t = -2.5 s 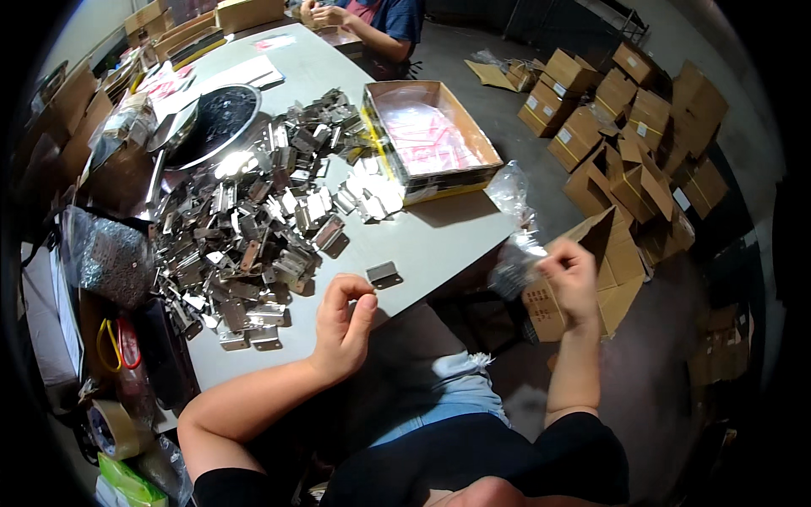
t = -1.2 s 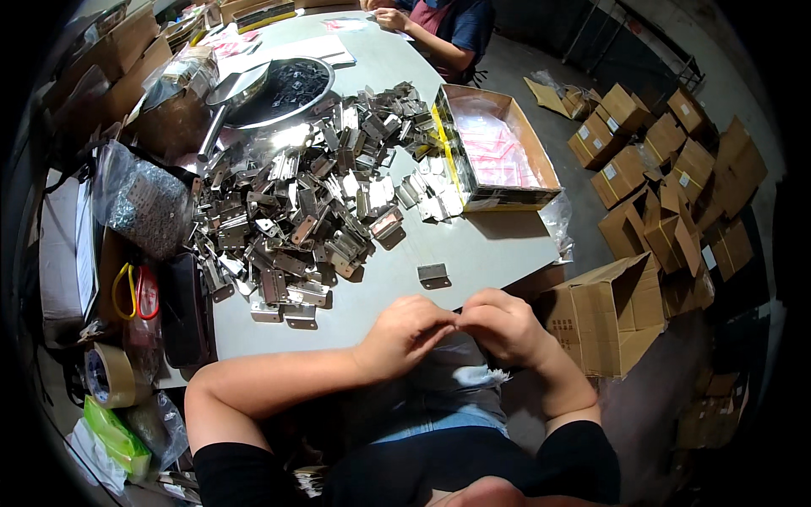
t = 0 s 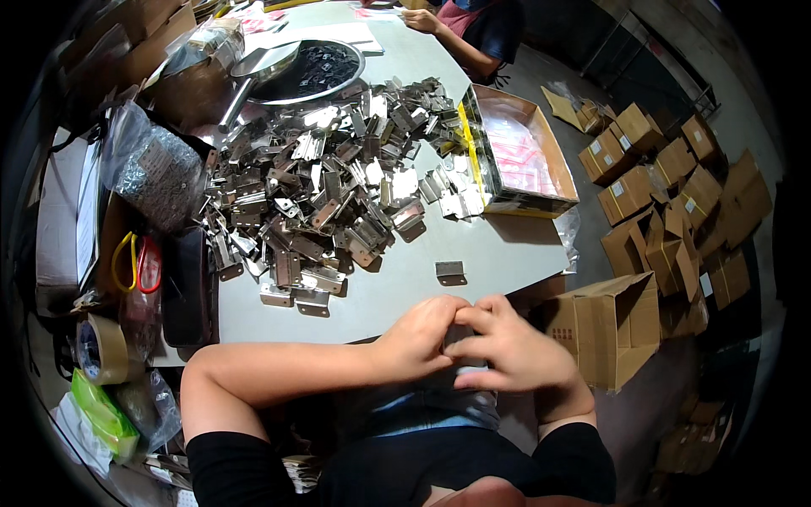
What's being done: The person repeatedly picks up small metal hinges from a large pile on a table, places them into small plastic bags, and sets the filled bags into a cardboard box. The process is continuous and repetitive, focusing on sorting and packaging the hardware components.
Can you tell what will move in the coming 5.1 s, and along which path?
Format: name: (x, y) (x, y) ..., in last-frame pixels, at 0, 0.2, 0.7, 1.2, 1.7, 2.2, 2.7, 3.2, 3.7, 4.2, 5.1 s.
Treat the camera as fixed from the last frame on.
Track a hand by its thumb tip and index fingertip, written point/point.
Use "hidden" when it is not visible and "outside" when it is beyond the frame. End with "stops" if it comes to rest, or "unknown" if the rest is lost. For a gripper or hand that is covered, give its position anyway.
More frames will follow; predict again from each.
small clear zip bag: (456, 337) (458, 339) (461, 349) (452, 351) (453, 347) (454, 347) (460, 352) (459, 352) (455, 344) (456, 345) (457, 371)
small metal hinge: (450, 270) (450, 270) (450, 270) (441, 299) (451, 324) hidden hidden hidden hidden hidden hidden
small metal hinge: (452, 205) (453, 206) (455, 251) (451, 295) (456, 320) hidden hidden hidden hidden hidden hidden
nested metal hinges: hidden hidden (449, 203) (449, 203) (449, 203) (449, 203) (456, 233) (456, 248) (458, 331) hidden hidden
nested metal hinges: hidden hidden (469, 202) (469, 202) (469, 202) (469, 202) (469, 202) (469, 202) (469, 202) (468, 199) (452, 293)
left hand: (460, 346)/(470, 303) (468, 351)/(472, 316) (470, 361)/(477, 329) (469, 361)/(472, 340) (470, 360)/(472, 345) (470, 366)/(474, 345) (471, 374)/(477, 353) (472, 373)/(477, 351) (472, 360)/(474, 338) (473, 367)/(478, 344) (466, 397)/(477, 376)
right hand: (459, 380)/(453, 356) (461, 213)/(462, 215) (463, 249)/(465, 245) (454, 294)/(454, 281) (467, 336)/(461, 322) (469, 259)/(453, 241) (466, 232)/(458, 221) (461, 245)/(466, 237) (478, 332)/(474, 318) (441, 232)/(461, 203) (458, 312)/(461, 300)

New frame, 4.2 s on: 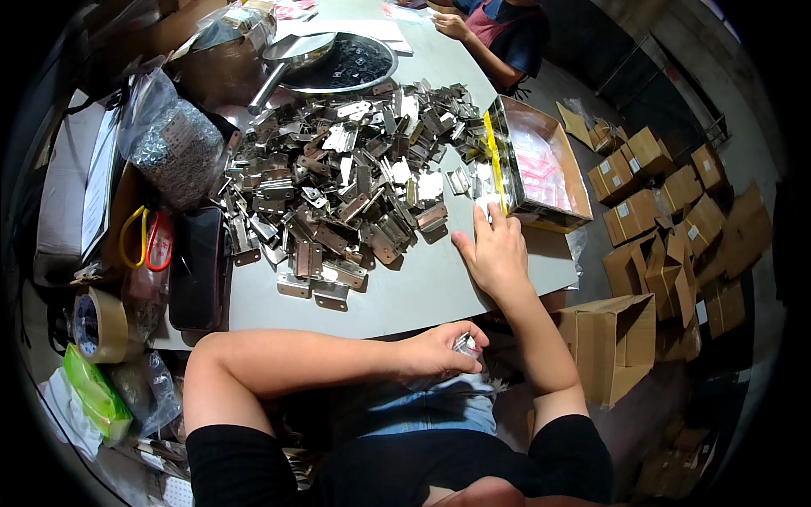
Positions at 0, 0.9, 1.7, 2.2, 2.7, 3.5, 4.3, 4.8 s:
small clear zip bag: (465, 349) (463, 374) (464, 370) (463, 349) (464, 353) (468, 358) (465, 353) (465, 350)
nested metal hinges: (488, 207) (468, 297) hidden hidden hidden hidden hidden hidden
small metal hinge: hidden (479, 215) (474, 231) (480, 301) (468, 345) hidden hidden hidden
nested metal hinges: (432, 218) (432, 218) (432, 218) (432, 218) (432, 218) (465, 256) (492, 253) (493, 255)
left hand: (481, 371)/(486, 349) (471, 400)/(482, 380) (470, 396)/(480, 375) (478, 367)/(481, 346) (483, 369)/(485, 351) (487, 378)/(486, 358) (484, 370)/(483, 351) (482, 369)/(482, 348)
right hand: (458, 236)/(479, 210) (469, 316)/(474, 305) (486, 239)/(485, 233) (490, 316)/(489, 305) (478, 350)/(479, 342) (482, 261)/(485, 257) (506, 255)/(512, 249) (501, 265)/(503, 259)

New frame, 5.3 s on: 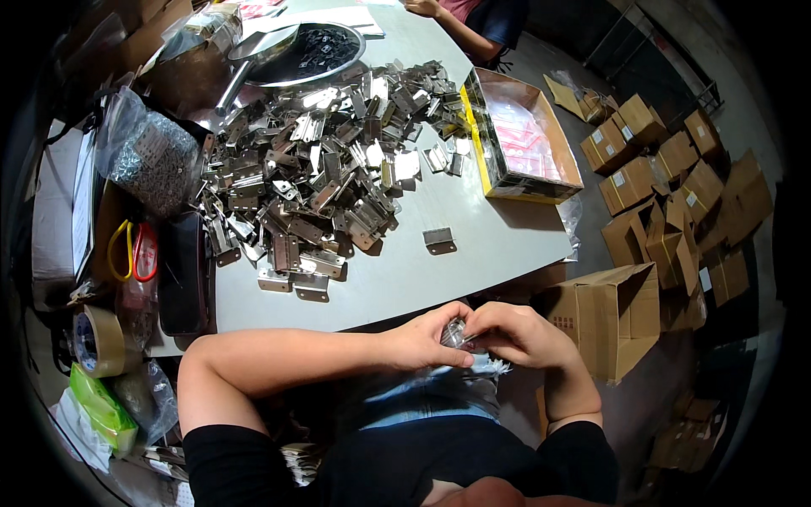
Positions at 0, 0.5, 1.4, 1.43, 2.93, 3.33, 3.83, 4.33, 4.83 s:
small clear zip bag: (456, 337) (460, 328) (447, 275) (447, 275) hidden hidden hidden hidden hidden
small clear zip bag: hidden hidden hidden hidden (519, 142) (466, 302) (442, 315) (463, 310) (456, 320)
left hand: (473, 363)/(479, 328) (478, 355)/(488, 306) (444, 266)/(441, 264) (443, 266)/(440, 265) (449, 283)/(444, 269) (454, 300)/(465, 280) (455, 308)/(453, 307) (457, 318)/(462, 298) (471, 340)/(474, 298)
right hand: (478, 351)/(476, 337) (474, 358)/(474, 341) (456, 278)/(463, 266) (455, 277)/(461, 266) (526, 142)/(526, 135) (475, 303)/(481, 291) (486, 318)/(496, 296) (463, 345)/(469, 316) (458, 174)/(456, 170)

